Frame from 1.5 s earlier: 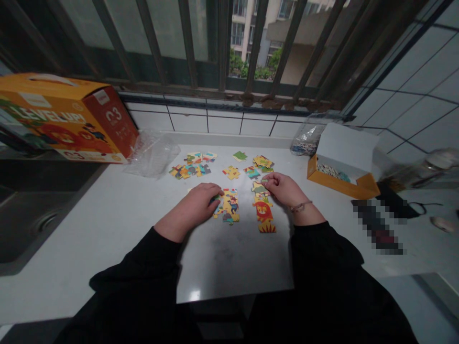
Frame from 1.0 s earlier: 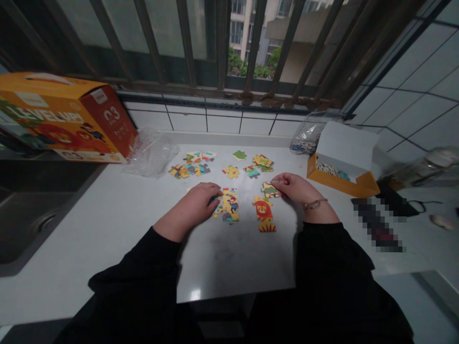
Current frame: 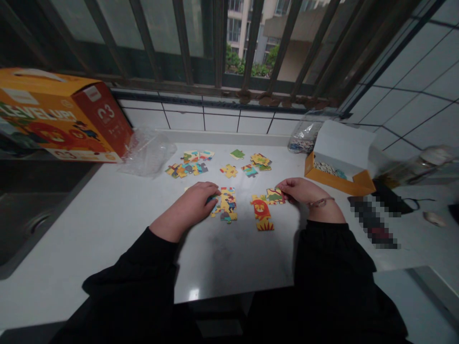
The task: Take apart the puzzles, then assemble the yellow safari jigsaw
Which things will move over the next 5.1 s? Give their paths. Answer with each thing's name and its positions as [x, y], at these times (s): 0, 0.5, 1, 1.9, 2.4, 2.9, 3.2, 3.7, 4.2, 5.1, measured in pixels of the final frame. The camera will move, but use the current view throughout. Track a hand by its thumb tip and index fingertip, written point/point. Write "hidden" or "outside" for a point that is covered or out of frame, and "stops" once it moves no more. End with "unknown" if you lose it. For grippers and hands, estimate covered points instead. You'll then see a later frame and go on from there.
green and yellow foliage puzzle piece: [275, 196] [275, 195] [276, 196] [259, 186] [275, 184] [270, 185] [273, 186] [266, 187] [269, 185] hidden
red lion puzzle section: [263, 213] [263, 213] [263, 213] [263, 213] [263, 213] [263, 213] [263, 213] [256, 212] [247, 201] [247, 201]
blue elephant puzzle section: hidden hidden hidden hidden [209, 205] [204, 204] [195, 200] stops
left hand: [216, 200]/[221, 197] [215, 200]/[222, 196] [217, 200]/[222, 196] [216, 200]/[221, 197] [214, 200]/[219, 198] [201, 185]/[203, 185] [235, 201]/[238, 200] [256, 226]/[261, 213] [230, 195]/[228, 184] [190, 164]/[190, 156]
right hand: [277, 191]/[277, 193] [278, 190]/[278, 194] [277, 192]/[278, 192] [262, 178]/[262, 179] [282, 178]/[279, 180] [276, 179]/[274, 179] [277, 180]/[275, 180] [271, 181]/[269, 181] [275, 177]/[273, 176] [249, 168]/[248, 164]

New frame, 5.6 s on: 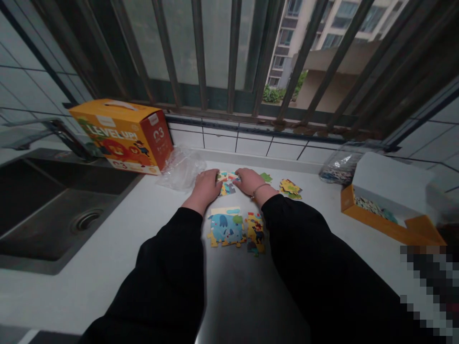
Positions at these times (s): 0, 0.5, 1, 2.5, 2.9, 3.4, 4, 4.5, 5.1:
tree and sky puzzle piece: [222, 177] [221, 176] [248, 267] [244, 278] [245, 275] [245, 275] [245, 275] [245, 275] [245, 279]
blue cloud puzzle piece: [233, 178] [252, 180] [283, 231] [261, 276] [264, 277] [268, 276] [266, 277] [269, 281] [266, 289]
green treetop corner puzzle piece: [232, 183] [232, 183] [232, 183] [232, 183] [232, 183] [234, 179] [220, 183] [251, 296] [245, 302]
left hand: [220, 182]/[219, 172] [221, 182]/[219, 171] [246, 278]/[256, 259] [250, 288]/[253, 279] [225, 189]/[227, 184] [223, 181]/[225, 169] [211, 174]/[208, 171] [229, 264]/[225, 253] [230, 280]/[235, 268]
right hand: [234, 181]/[235, 174] [252, 187]/[255, 179] [282, 240]/[278, 229] [269, 287]/[259, 282] [265, 283]/[262, 283] [265, 284]/[268, 284] [266, 280]/[268, 280] [261, 290]/[256, 270] [254, 297]/[247, 276]

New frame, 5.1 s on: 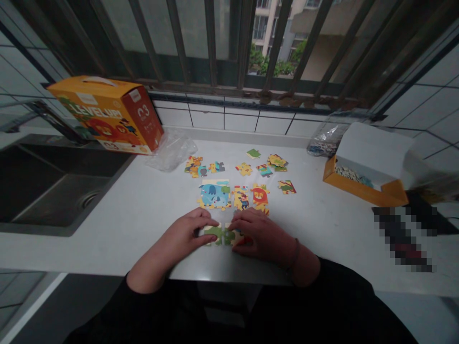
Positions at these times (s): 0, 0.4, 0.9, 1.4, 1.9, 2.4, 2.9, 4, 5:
blue cloud puzzle piece: [242, 238] [241, 234] [239, 228] [249, 228] [248, 228] [255, 232] [249, 230] [246, 229] hidden
left hand: [216, 236]/[221, 228] [217, 236]/[224, 229] [218, 235]/[225, 231] [219, 237]/[225, 233] [225, 246]/[228, 236] [224, 244]/[229, 233] [225, 245]/[233, 234] [226, 244]/[230, 231] [231, 247]/[232, 242]
right hand: [236, 248]/[230, 232] [232, 249]/[230, 238] [233, 246]/[229, 239] [232, 250]/[225, 240] [247, 248]/[242, 232] [255, 242]/[254, 235] [250, 240]/[247, 234] [247, 245]/[237, 236] [237, 251]/[228, 243]

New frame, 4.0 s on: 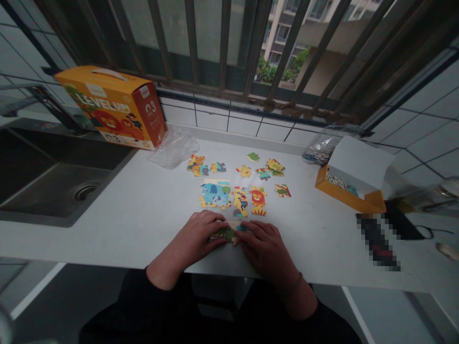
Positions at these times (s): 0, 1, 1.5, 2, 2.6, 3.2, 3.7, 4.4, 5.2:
blue cloud puzzle piece: [245, 227] hidden hidden hidden [249, 231] [250, 232] [256, 235] [250, 230] [250, 229]
green treetop corner puzzle piece: [220, 233] [221, 233] [221, 233] [221, 234] [226, 235] hidden hidden hidden [229, 228]
left hand: [225, 241]/[229, 228] [229, 244]/[230, 239] [225, 240]/[229, 230] [225, 240]/[230, 234] [228, 242]/[234, 234] [227, 240]/[238, 237] [231, 240]/[236, 238] [232, 240]/[234, 239] [214, 200]/[214, 196]
right hand: [245, 242]/[236, 233] [236, 247]/[228, 239] [238, 247]/[227, 237] [238, 247]/[228, 237] [255, 236]/[247, 226] [253, 243]/[250, 233] [257, 246]/[254, 235] [252, 243]/[244, 237] [250, 243]/[244, 238]

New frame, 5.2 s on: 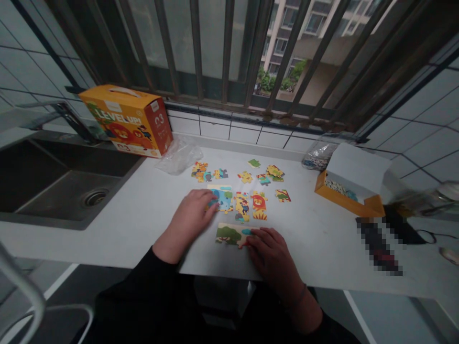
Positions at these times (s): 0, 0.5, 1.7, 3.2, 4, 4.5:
orange jeep front puzzle piece: [200, 167] [201, 165] [247, 237] [234, 244] [232, 248] [235, 250]
orange jeep rear puzzle piece: hidden hidden [257, 245] [264, 238] [257, 245] [247, 249]
left hand: [217, 205]/[218, 200] [204, 170]/[196, 168] [243, 250]/[244, 237] [234, 254]/[232, 238] [233, 258]/[239, 242] [235, 257]/[239, 244]
right hand: [252, 246]/[246, 241] [255, 243]/[250, 239] [250, 249]/[250, 236] [256, 242]/[260, 230] [252, 250]/[251, 235] [248, 259]/[241, 251]

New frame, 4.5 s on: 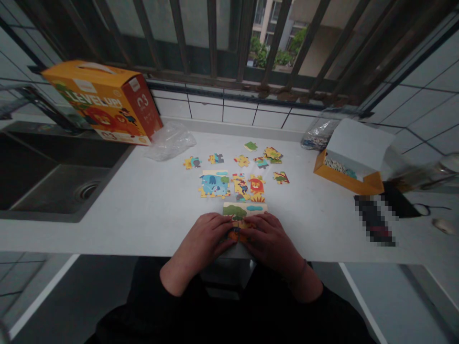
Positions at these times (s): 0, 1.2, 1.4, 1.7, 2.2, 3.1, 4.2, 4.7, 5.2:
teal and yellow puzzle piece: [195, 162] [195, 162] [195, 162] [196, 162] [207, 164] [252, 219] [251, 252] stops
yellow and gray puzzle piece: [189, 163] [189, 163] [189, 163] [192, 164] [198, 164] [229, 225] [223, 232] [223, 232] hidden
left hand: [232, 240]/[236, 227] [236, 244]/[238, 235] [223, 211]/[225, 198] [201, 169]/[186, 164] [207, 171]/[201, 158] [236, 244]/[239, 216] [233, 238]/[238, 224] [233, 238]/[237, 223] [228, 213]/[231, 203]
right hand: [246, 241]/[239, 233] [255, 225]/[252, 223] [257, 224]/[253, 221] [257, 224]/[254, 222] [258, 224]/[255, 218] [250, 230]/[254, 214] [255, 264]/[248, 245] [253, 266]/[246, 245] [251, 261]/[246, 241]

